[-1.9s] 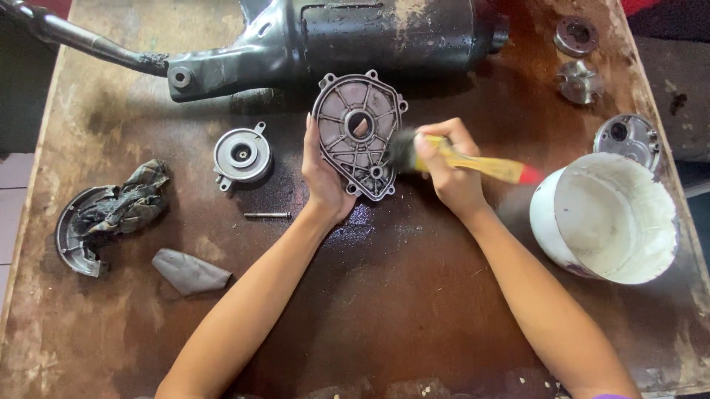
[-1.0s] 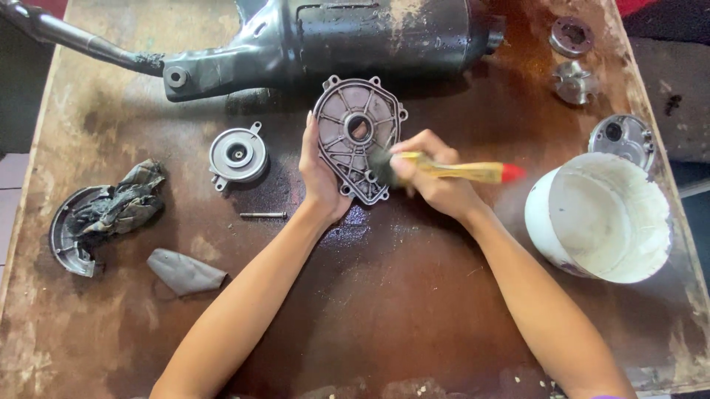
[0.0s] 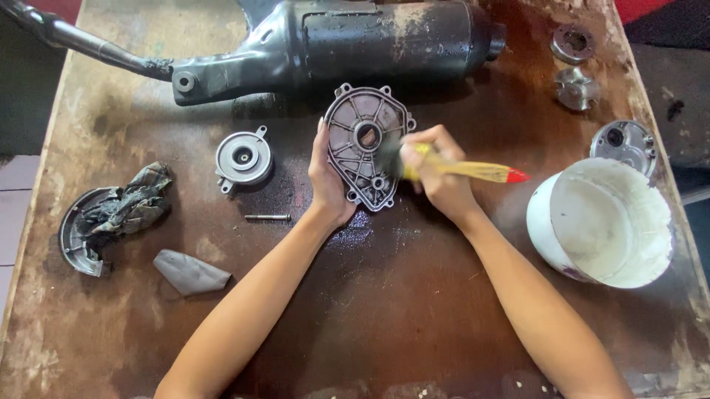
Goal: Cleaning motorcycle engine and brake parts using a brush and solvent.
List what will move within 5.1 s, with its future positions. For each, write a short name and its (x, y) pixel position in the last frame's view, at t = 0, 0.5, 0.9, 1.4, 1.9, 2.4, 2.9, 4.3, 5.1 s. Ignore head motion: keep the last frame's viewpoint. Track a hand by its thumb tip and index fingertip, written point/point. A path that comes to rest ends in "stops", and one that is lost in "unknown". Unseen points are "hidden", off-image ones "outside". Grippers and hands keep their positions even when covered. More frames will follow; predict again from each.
ribbed metal engine cover: (367, 145) (369, 144) (369, 143) (370, 142) (372, 145) (371, 142) (375, 140) (72, 154) (65, 155)
yellow paintbrush with red tip: (453, 167) (454, 168) (460, 156) (456, 164) (462, 163) (459, 162) (458, 164) (192, 103) (150, 89)
left hand: (321, 126)/(345, 110) (319, 126)/(346, 110) (317, 124)/(352, 111) (319, 122)/(354, 108) (320, 122)/(358, 109) (318, 125)/(347, 110) (325, 125)/(355, 111) (60, 125)/(87, 112) (118, 155)/(88, 137)
right hand: (412, 146)/(410, 145) (411, 150)/(409, 147) (411, 147)/(411, 145) (405, 154)/(405, 154) (417, 142)/(419, 141) (414, 144)/(416, 142) (411, 148)/(412, 146) (145, 91)/(149, 76) (160, 106)/(165, 84)

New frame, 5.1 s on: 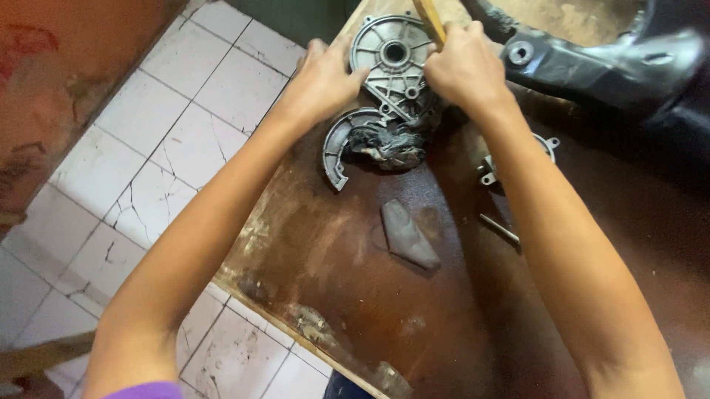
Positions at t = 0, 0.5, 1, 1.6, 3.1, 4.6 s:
ribbed metal engine cover: (393, 67) (561, 139) stops
yellow paintbrush with red tip: (435, 24) (595, 170) outside outside outside outside
curved metal brake shoe: (335, 142) (385, 144) (675, 256) outside outside outside
left hand: (367, 69)/(349, 34) (365, 99)/(363, 94) (555, 132)/(533, 141) outside (699, 230)/outside outside/(701, 260)
right hand: (433, 48)/(448, 27) (569, 146)/(582, 138) outside outside outside outside

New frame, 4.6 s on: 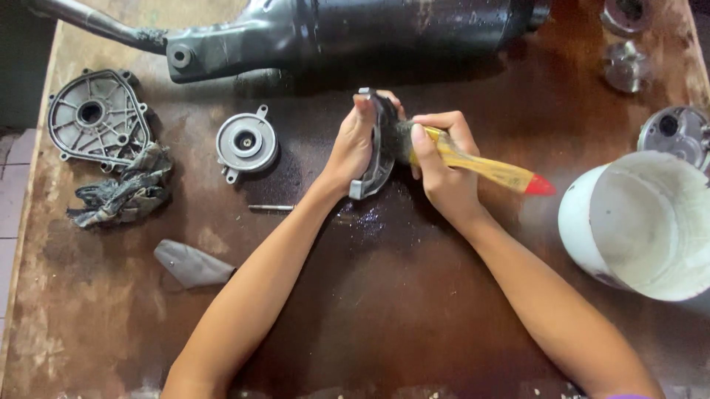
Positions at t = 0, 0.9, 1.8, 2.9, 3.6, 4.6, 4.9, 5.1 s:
yellow paintbrush with red tip: (466, 162) (466, 174) (454, 182) (471, 165) (454, 175) (453, 174) (459, 169) (461, 178)
curved metal brake shoe: (379, 144) (377, 160) stops
left hand: (358, 102)/(396, 108) (359, 114)/(393, 126) (364, 112)/(393, 133) (363, 113)/(390, 134) (364, 113)/(390, 133) (369, 112)/(390, 134) stops
right hand: (408, 144)/(410, 137) (414, 147)/(412, 146) (406, 159)/(407, 159) (413, 149)/(409, 145) (403, 158)/(400, 157) (403, 161)/(401, 160) (407, 156)/(405, 155) (406, 165)/(403, 165)

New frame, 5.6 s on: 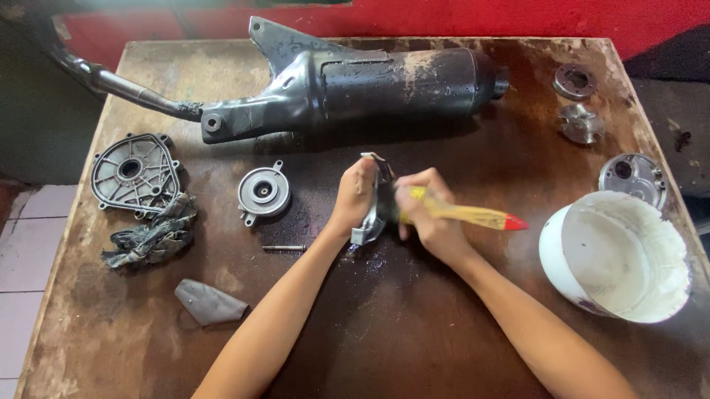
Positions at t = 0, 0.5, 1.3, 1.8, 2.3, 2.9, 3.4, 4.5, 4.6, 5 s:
yellow paintbrush with red tip: (453, 212) (452, 202) (445, 203) (443, 225) (445, 222) (435, 219) (439, 220) (444, 216) (454, 208) (450, 212)
left hand: (368, 161)/(383, 179) (367, 162)/(381, 179) (368, 164)/(380, 182) (368, 164)/(380, 181) (365, 152)/(384, 182) (372, 158)/(384, 174) (373, 155)/(389, 173) (381, 156)/(400, 177) (383, 157)/(400, 176) (383, 155)/(400, 170)
right hand: (399, 199)/(397, 197) (401, 190)/(398, 191) (398, 197)/(394, 199) (391, 213)/(389, 214) (390, 210)/(386, 205) (391, 207)/(386, 209) (390, 207)/(386, 206) (397, 196)/(394, 195) (409, 185)/(406, 184) (403, 191)/(403, 189)

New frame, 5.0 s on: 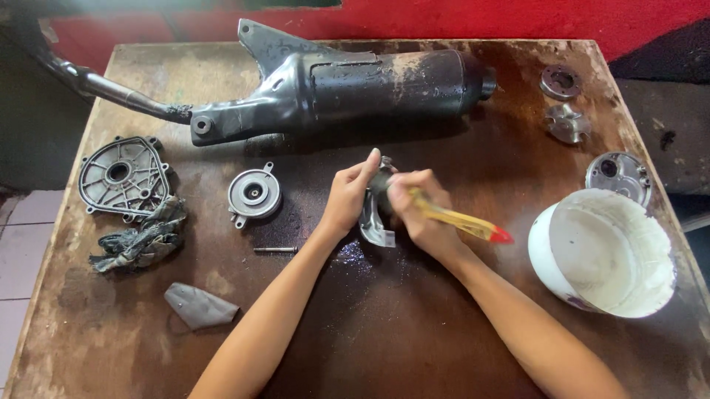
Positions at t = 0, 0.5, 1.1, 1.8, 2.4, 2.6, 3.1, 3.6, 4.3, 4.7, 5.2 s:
yellow paintbrush with red tip: (442, 213) (446, 204) (442, 201) (436, 189) (434, 194) (428, 196) (425, 199) (433, 207) (428, 198) (436, 195) (426, 188)
curved metal brake shoe: (371, 207) (376, 203) (372, 204) (370, 215) (371, 211) (370, 212) (369, 208) (368, 197) (371, 177) (369, 180) (356, 170)
left hand: (374, 157)/(391, 171) (370, 155)/(389, 173) (376, 159)/(392, 159) (382, 169)/(392, 164) (384, 169)/(392, 163) (378, 166)/(387, 164) (378, 164)/(388, 163) (353, 149)/(366, 162) (348, 159)/(382, 152) (347, 155)/(377, 147) (336, 146)/(364, 141)
right hand: (395, 192)/(394, 190) (402, 180)/(402, 177) (398, 186)/(395, 185) (390, 195)/(390, 195) (386, 199)/(386, 201) (385, 205)/(384, 206) (383, 205)/(384, 208) (384, 189)/(383, 186) (395, 162)/(396, 155) (398, 164)/(394, 159) (390, 158)/(387, 156)

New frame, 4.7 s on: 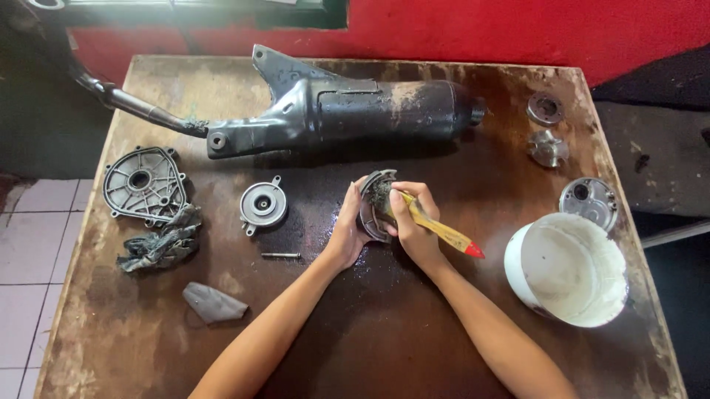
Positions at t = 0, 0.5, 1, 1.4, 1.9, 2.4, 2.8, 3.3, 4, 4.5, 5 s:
yellow paintbrush with red tip: (427, 223) (419, 216) (413, 214) (433, 198) (422, 204) (414, 215) (415, 211) (414, 212) (577, 207) (493, 210) (417, 201)
curved metal brake shoe: (369, 204) (358, 193) (361, 193) (367, 200) (364, 192) (359, 199) (359, 197) (361, 200) (348, 184) (361, 189) (363, 199)
left hand: (351, 183)/(378, 173) (342, 173)/(366, 167) (347, 174)/(365, 172) (351, 179)/(370, 180) (351, 172)/(370, 175) (346, 176)/(365, 176) (343, 176)/(360, 178) (346, 177)/(364, 176) (337, 168)/(362, 160) (349, 174)/(362, 168) (352, 178)/(365, 179)
right hand: (396, 194)/(393, 188) (389, 188)/(386, 186) (374, 194)/(373, 190) (391, 181)/(389, 178) (387, 187)/(383, 186) (373, 196)/(375, 195) (376, 192)/(378, 190) (377, 194)/(378, 191) (554, 197)/(562, 200) (452, 190)/(449, 187) (378, 184)/(378, 181)

